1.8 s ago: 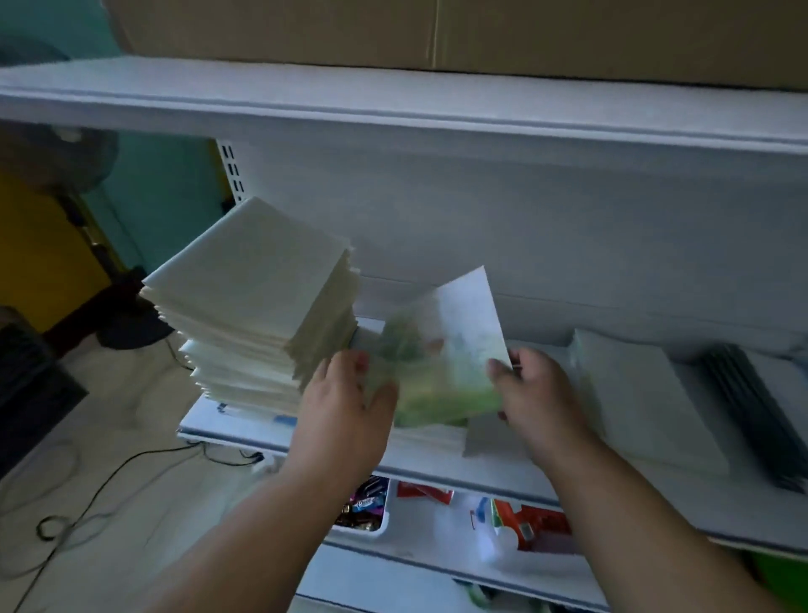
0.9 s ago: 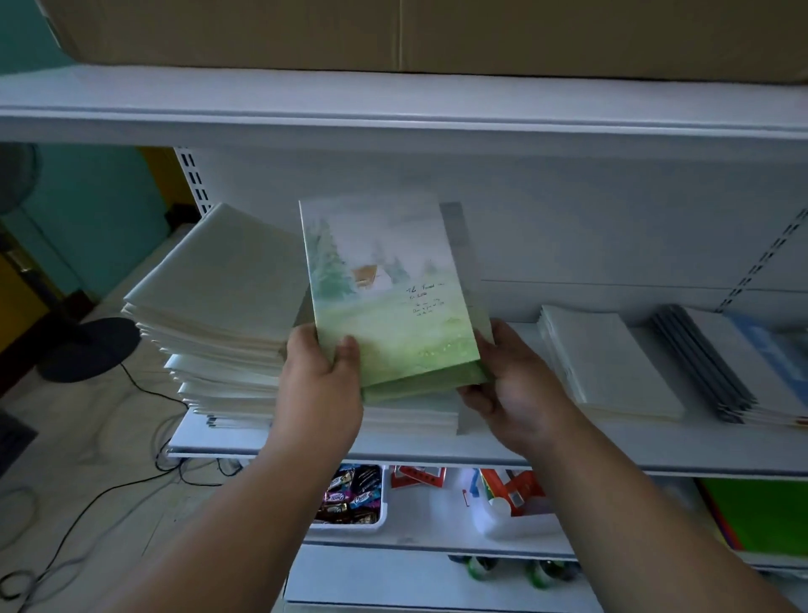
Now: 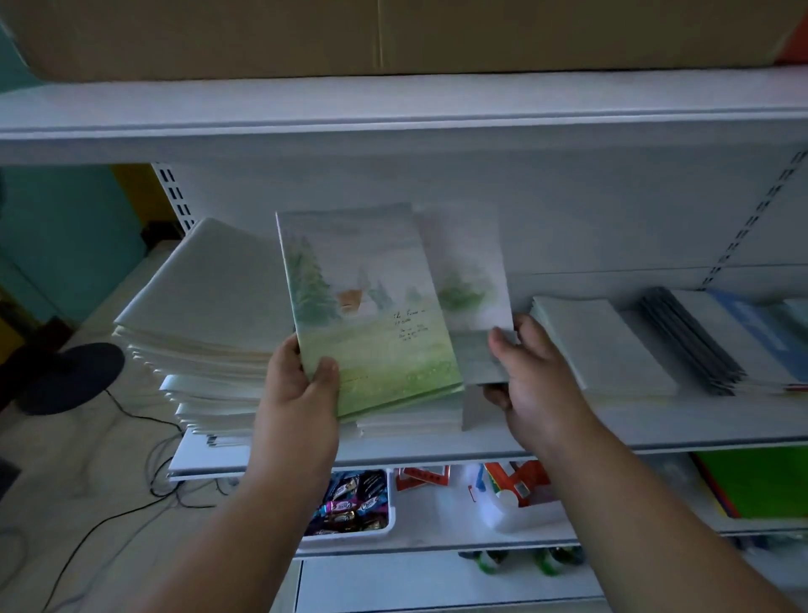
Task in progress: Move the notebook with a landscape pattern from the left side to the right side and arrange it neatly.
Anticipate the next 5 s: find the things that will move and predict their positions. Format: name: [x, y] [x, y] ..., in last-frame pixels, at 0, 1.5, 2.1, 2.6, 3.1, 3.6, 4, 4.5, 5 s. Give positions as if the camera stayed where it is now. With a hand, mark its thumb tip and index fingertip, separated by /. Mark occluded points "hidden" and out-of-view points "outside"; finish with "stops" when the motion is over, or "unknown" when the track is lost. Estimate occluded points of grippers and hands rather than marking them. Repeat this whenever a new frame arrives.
cabin landscape notebook: [366, 310] outside outside outside stops
green tree notebook: [457, 293] hidden hidden [405, 356] [405, 356] [405, 356] [429, 351] [351, 354] [331, 372]
green tree notebook: hidden hidden hidden hidden hidden hidden hidden [428, 353] [439, 326]
left hand: [329, 360]/[333, 332] outside outside outside [531, 399]/[512, 388] [376, 394]/[371, 382] [385, 393]/[364, 379] [318, 389]/[322, 382] [327, 417]/[337, 406]
right hand: [486, 333]/[483, 329] outside outside outside [567, 373]/[561, 354] [424, 378]/[460, 378] [467, 377]/[465, 379] [424, 391]/[460, 401] [478, 351]/[475, 346]

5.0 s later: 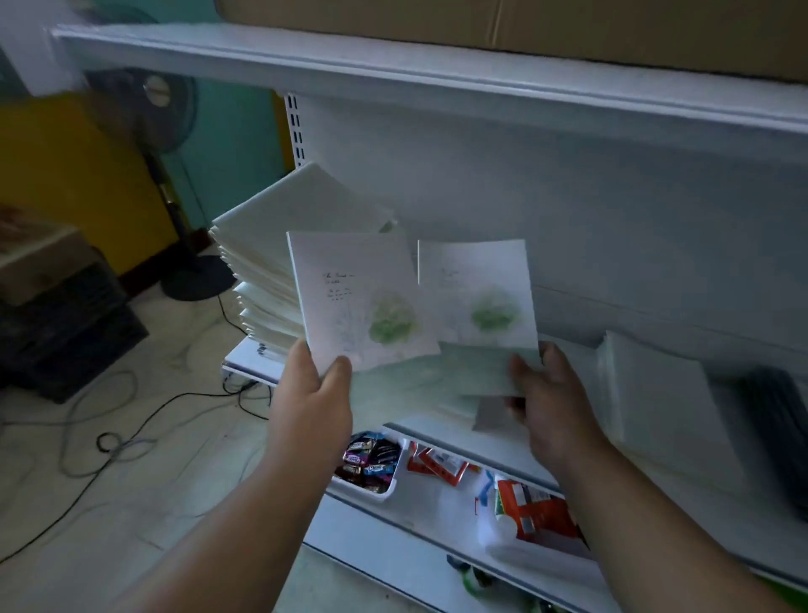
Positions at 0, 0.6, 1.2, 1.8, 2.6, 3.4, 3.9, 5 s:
green tree notebook: [366, 326] [376, 346] [358, 338] hidden hidden hidden hidden hidden
green tree notebook: [477, 316] [435, 288] hidden hidden hidden hidden hidden hidden
green tree notebook: hidden [468, 349] [467, 308] [483, 408] outside outside outside hidden
left hand: [340, 354]/[349, 347] [339, 373]/[341, 348] [329, 363]/[332, 352] [423, 404]/[436, 386] outside outside outside [424, 405]/[418, 381]
right hand: [510, 355]/[509, 349] [447, 362]/[485, 382] [495, 342]/[492, 336] [533, 309]/[536, 320] outside outside outside [481, 363]/[504, 363]

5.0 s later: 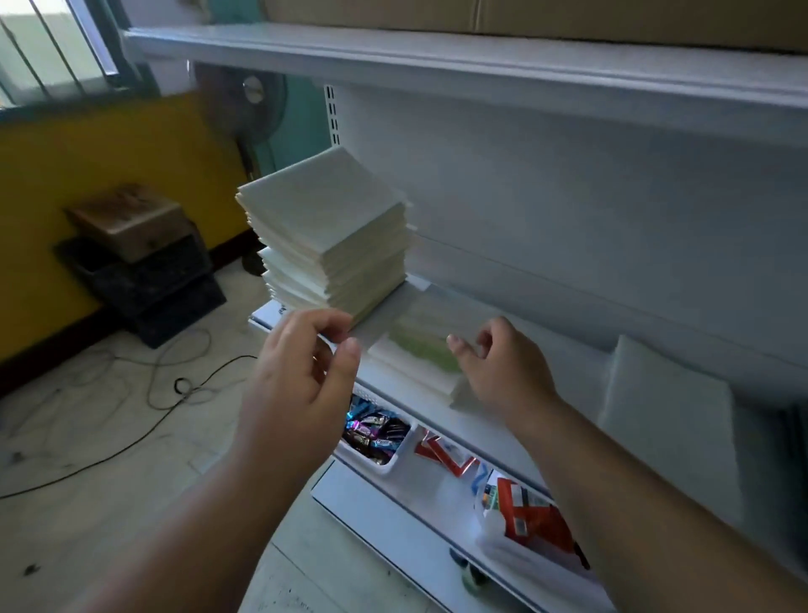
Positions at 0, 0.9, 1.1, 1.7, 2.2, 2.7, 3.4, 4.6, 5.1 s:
meadow landscape notebook: [427, 339] [389, 293] [352, 281] [327, 259] hidden hidden hidden hidden hidden
meadow landscape notebook: hidden hidden [448, 337] [439, 272] [334, 286] [357, 295] hidden hidden hidden
meadow landscape notebook: hidden hidden hidden hidden [446, 336] [480, 289] [502, 401] outside outside
left hand: [346, 342]/[351, 324] [360, 315]/[364, 301] [329, 309]/[331, 296] [338, 284]/[340, 284] [306, 305]/[306, 291] [337, 307]/[337, 307] [428, 393]/[433, 372] outside outside
right hand: [450, 335]/[478, 341] [454, 325]/[444, 348] [431, 344]/[473, 378] [465, 325]/[465, 328] [432, 362]/[465, 371] [495, 340]/[495, 335] [524, 398]/[537, 411] outside outside

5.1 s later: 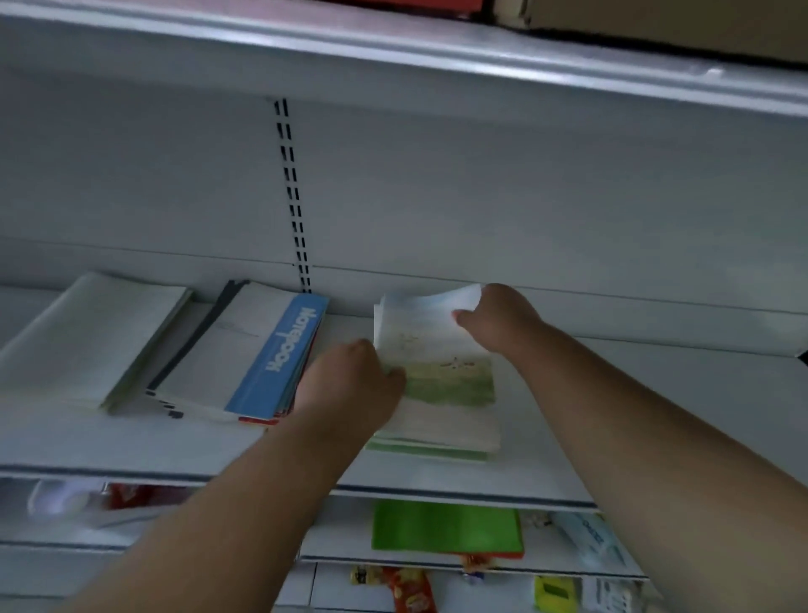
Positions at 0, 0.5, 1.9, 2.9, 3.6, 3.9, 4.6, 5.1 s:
meadow landscape notebook: [436, 367] [438, 347] [438, 347] [438, 347] [438, 347] [438, 347] hidden hidden
meadow landscape notebook: hidden hidden outside outside outside outside [250, 387] [428, 365]
left hand: [395, 363]/[371, 372] [251, 378]/[235, 401] outside outside outside outside [193, 377]/[212, 394] [376, 361]/[354, 395]
right hand: [454, 304]/[485, 285] [342, 337]/[374, 309] outside outside outside outside [383, 309]/[411, 324] [459, 305]/[487, 305]

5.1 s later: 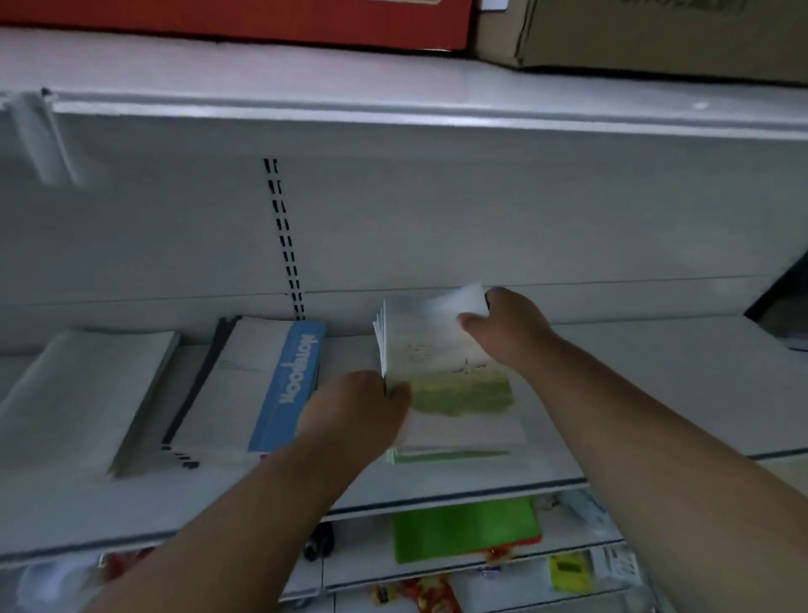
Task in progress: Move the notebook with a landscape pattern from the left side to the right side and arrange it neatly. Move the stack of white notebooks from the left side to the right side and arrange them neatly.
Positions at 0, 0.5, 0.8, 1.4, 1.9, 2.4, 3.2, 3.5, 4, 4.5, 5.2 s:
left hand: [395, 377]/[381, 413] [414, 369]/[384, 401] [231, 405]/[220, 432] unknown
right hand: [461, 311]/[484, 307] [448, 314]/[471, 283] [291, 348]/[320, 317] outside outside outside outside outside outside outside outside

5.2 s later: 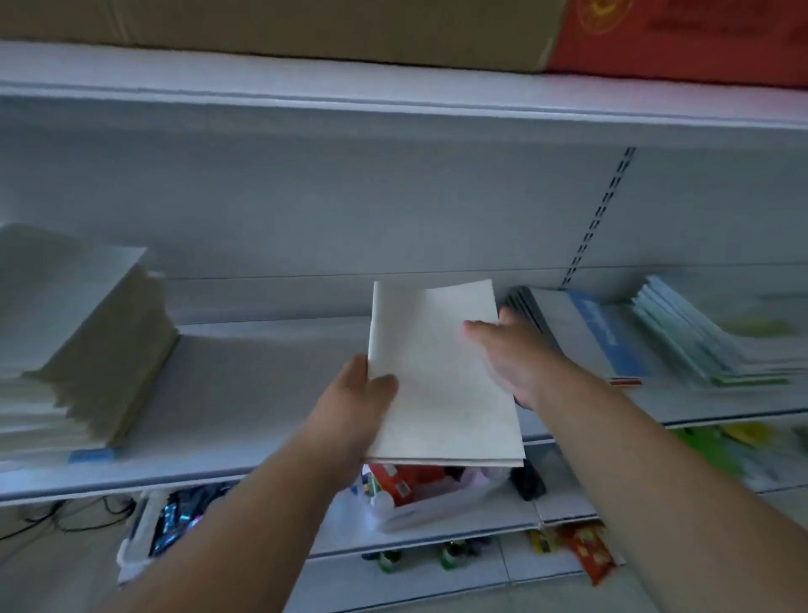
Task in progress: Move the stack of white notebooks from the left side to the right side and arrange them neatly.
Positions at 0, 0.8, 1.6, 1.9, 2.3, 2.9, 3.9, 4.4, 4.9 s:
plain white notebook: [442, 373] [454, 346] [465, 336] stops
plain white notebook: [57, 291] [57, 291] [57, 291] [57, 291] [126, 282] outside outside outside hidden
left hand: [386, 382]/[390, 375] [425, 343]/[410, 341] [121, 374]/[106, 361] outside outside outside outside outside outside
right hand: [462, 319]/[473, 319] [465, 309]/[483, 294] [208, 345]/[240, 341] outside/[102, 355] [51, 312]/[83, 324] outside/[77, 362] [34, 343]/[94, 353] outside outside

